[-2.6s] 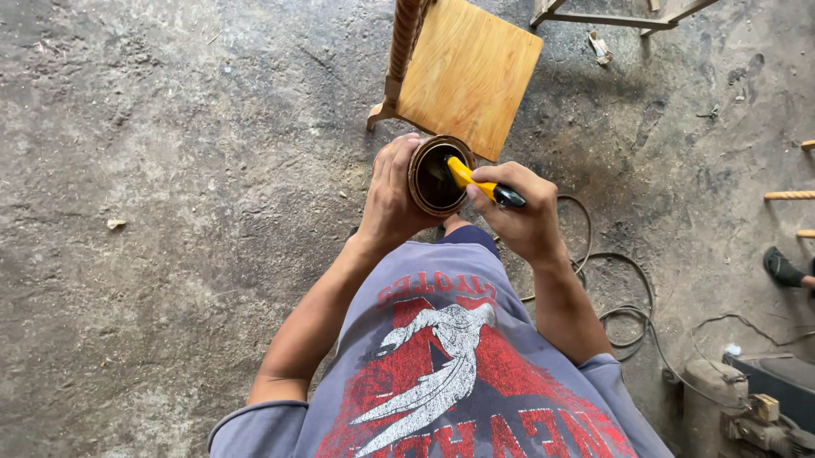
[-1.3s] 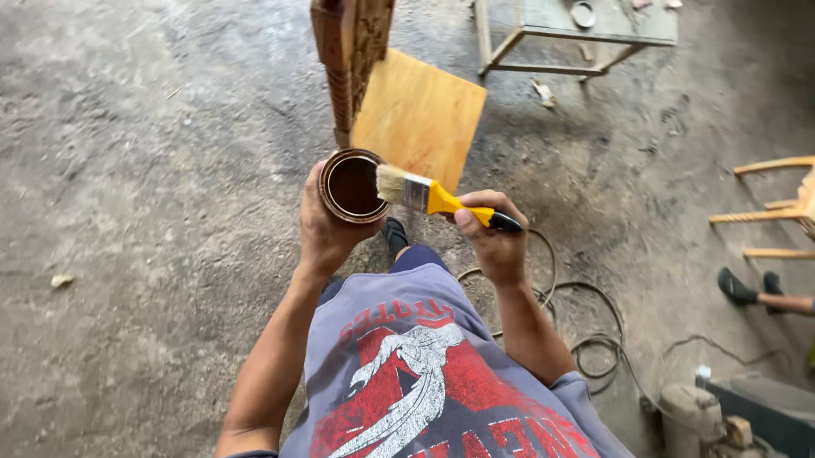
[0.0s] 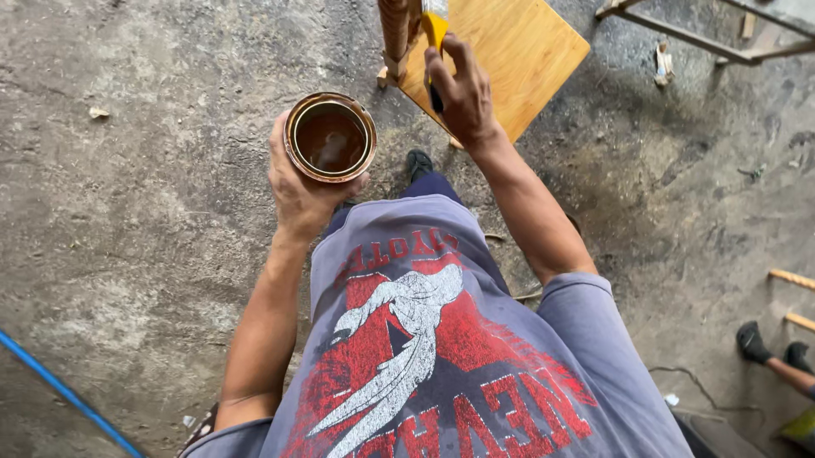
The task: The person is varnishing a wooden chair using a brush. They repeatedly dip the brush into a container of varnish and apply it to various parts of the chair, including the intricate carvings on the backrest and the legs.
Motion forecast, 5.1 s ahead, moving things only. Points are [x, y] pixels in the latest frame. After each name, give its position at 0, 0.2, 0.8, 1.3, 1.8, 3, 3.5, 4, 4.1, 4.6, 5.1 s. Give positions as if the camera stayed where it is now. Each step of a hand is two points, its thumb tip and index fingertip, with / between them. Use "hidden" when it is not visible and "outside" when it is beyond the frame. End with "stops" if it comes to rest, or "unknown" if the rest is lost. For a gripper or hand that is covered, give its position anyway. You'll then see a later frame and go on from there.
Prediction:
open metal varnish can: [331, 137] [321, 138] [310, 135] [309, 122] [311, 120] [317, 129] [318, 128] [313, 131] [313, 127] [321, 124] [334, 135]
paintbrush with yellow and black handle: [436, 32] [432, 43] [431, 34] [431, 31] [424, 40] [423, 52] [421, 51] [429, 59] [430, 56] [433, 53] [433, 64]
left hand: [373, 177]/[285, 109] [362, 184]/[277, 111] [352, 181]/[267, 109] [357, 169]/[270, 95] [358, 163]/[267, 94] [365, 168]/[272, 107] [369, 168]/[275, 111] [367, 165]/[267, 113] [368, 165]/[267, 114] [376, 161]/[277, 113] [387, 171]/[287, 116]
right hand: [430, 68]/[432, 53] [431, 69]/[437, 58] [424, 55]/[429, 52] [429, 58]/[433, 47] [419, 68]/[425, 58] [422, 76]/[422, 71] stops

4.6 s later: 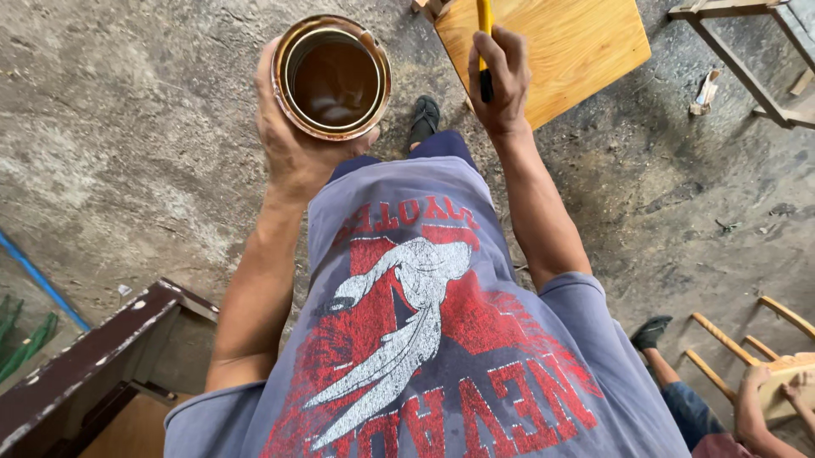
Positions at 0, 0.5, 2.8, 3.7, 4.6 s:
open metal varnish can: [331, 78] [342, 100] [370, 103] [382, 115] [374, 131]
paintbrush with yellow and black handle: [485, 19] [479, 24] [516, 21] [496, 29] [483, 22]
left hand: [382, 140]/[281, 46] [391, 157]/[291, 61] [422, 155]/[319, 79] [430, 154]/[329, 86] [424, 159]/[318, 106]
right hand: [475, 45]/[478, 33] [479, 39]/[472, 29] [493, 11]/[506, 17] [478, 22]/[483, 21] [491, 29]/[479, 15]

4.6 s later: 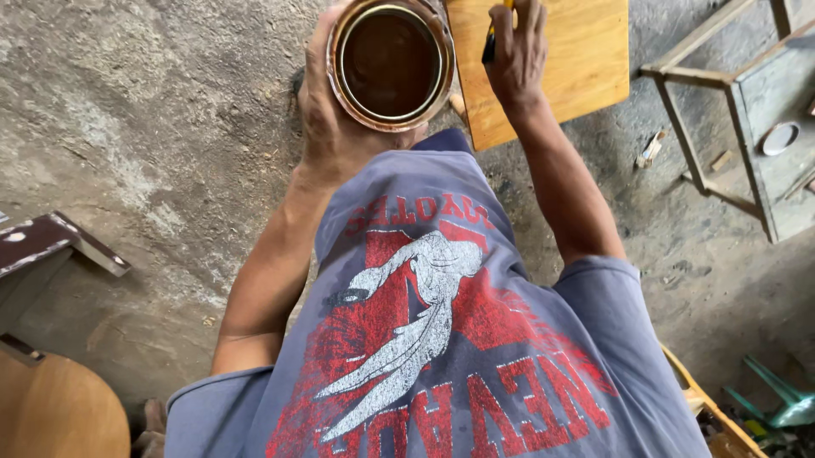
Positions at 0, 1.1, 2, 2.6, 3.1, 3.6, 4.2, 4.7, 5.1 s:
open metal varnish can: [390, 64] [399, 81] [387, 77] [419, 88] [415, 85] [345, 54] outside outside outside
paintbrush with yellow and black handle: [502, 8] outside outside outside outside [558, 37] [532, 27] [460, 45] [450, 24]
left hand: [432, 116]/[336, 7] [438, 134]/[351, 21] [424, 145]/[336, 27] [445, 148]/[380, 20] [438, 142]/[377, 23] [389, 121]/outside [352, 81]/outside [314, 29]/outside [310, 2]/outside
right hand: [507, 19]/outside outside [519, 20]/[517, 7] [572, 4]/[587, 0] [566, 17]/[575, 11] [553, 48]/[561, 43] [532, 37]/[537, 34] [453, 56]/[457, 53] [449, 42]/[452, 38]

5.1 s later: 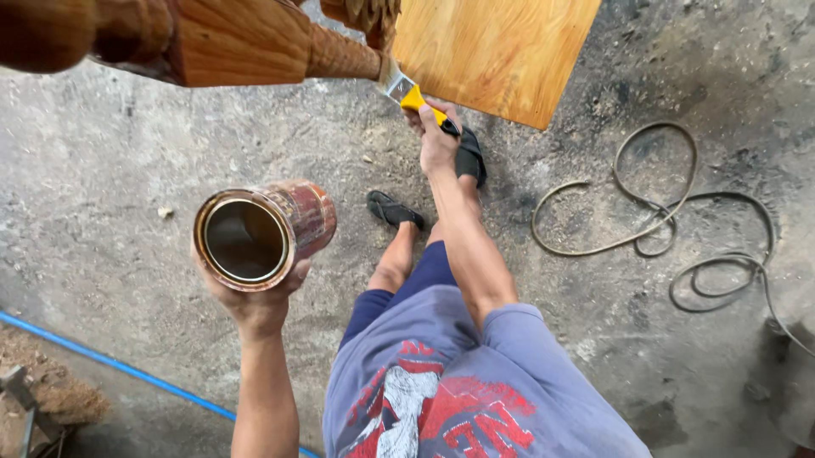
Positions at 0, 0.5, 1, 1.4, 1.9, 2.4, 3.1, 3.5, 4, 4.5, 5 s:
open metal varnish can: [265, 233] [247, 230] [257, 254] [282, 266] [290, 277] [286, 291] [257, 314] [162, 264] [2, 148] outside hidden
paintbrush with yellow and black handle: [415, 100] [403, 113] [393, 116] [404, 111] [389, 101] [398, 111] [415, 146] [355, 167] [314, 154] outside outside
left hand: [312, 266]/[216, 227] [291, 263]/[192, 220] [307, 273]/[214, 244] [325, 275]/[244, 258] [333, 287]/[260, 282] [328, 301]/[252, 296] [306, 326]/[218, 307] [219, 282]/[111, 251] [70, 187]/outside outside unknown
right hand: [428, 111]/[428, 103] [408, 123]/[411, 117] [394, 136]/[388, 132] [404, 130]/[398, 129] [406, 128]/[399, 124] [408, 137]/[401, 135] [412, 152]/[411, 144] [351, 195]/[334, 205] [313, 169]/[311, 158] outside outside

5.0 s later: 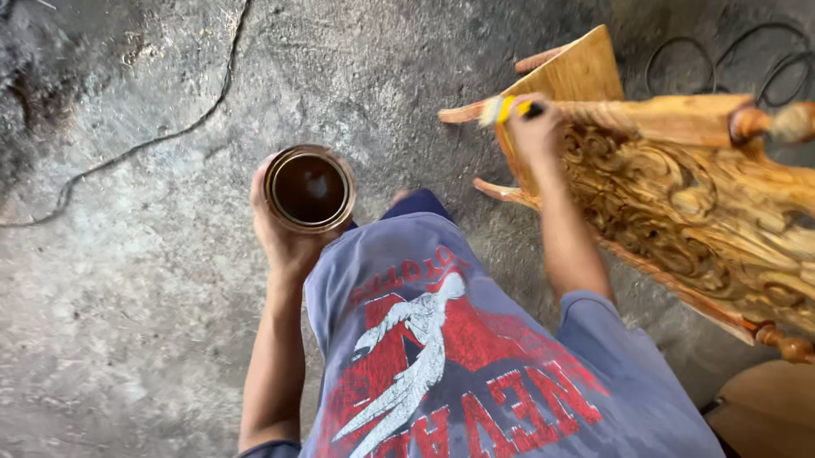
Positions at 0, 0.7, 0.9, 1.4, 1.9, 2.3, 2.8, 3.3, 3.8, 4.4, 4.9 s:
open metal varnish can: [308, 188] outside outside outside outside outside outside outside outside outside outside
paintbrush with yellow and black handle: [509, 108] [493, 115] [526, 108] [495, 119] [479, 137] [485, 112] [493, 118] [485, 109] [492, 120] [485, 106] [474, 101]
left hand: [350, 217]/[269, 170] [445, 36]/outside outside outside outside outside outside outside outside outside outside
right hand: [512, 108]/[518, 103] [494, 111]/[502, 111] [513, 114]/[524, 109] [474, 118]/[489, 113] [467, 126]/[476, 125] [469, 106]/[474, 100] [475, 113]/[484, 105] [470, 102]/[474, 97] [473, 113]/[475, 105] [473, 102]/[482, 97] [464, 92]/[472, 93]

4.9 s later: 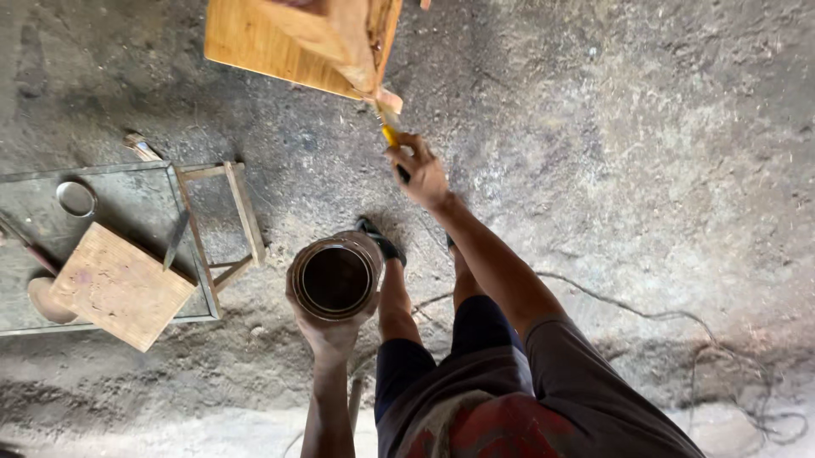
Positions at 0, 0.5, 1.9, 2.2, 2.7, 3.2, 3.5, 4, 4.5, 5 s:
open metal varnish can: [337, 276] [357, 263] [428, 224] [386, 241] [337, 255] [389, 205] [393, 193] [388, 183] [378, 182] [375, 185]
paintbrush with yellow and black handle: [390, 136] [384, 144] [545, 173] [499, 173] [437, 120] [399, 53] [398, 53] [390, 51] [393, 48] [400, 44]
left hand: [378, 290]/[297, 257] [399, 287]/[318, 253] [437, 254]/[435, 249] [401, 261]/[391, 260] [372, 276]/[294, 237] [428, 246]/[344, 186] [432, 235]/[347, 170] [430, 224]/[344, 162] [422, 222]/[334, 163] [418, 225]/[332, 165]
right hand: [391, 153]/[387, 147] [387, 162]/[382, 160] [539, 190]/[543, 185] [496, 190]/[500, 183] [435, 79]/[437, 68] [386, 24]/[389, 8] [384, 27]/[388, 19] [388, 15]/[381, 22] [394, 12]/[383, 4] [396, 7]/[392, 18]

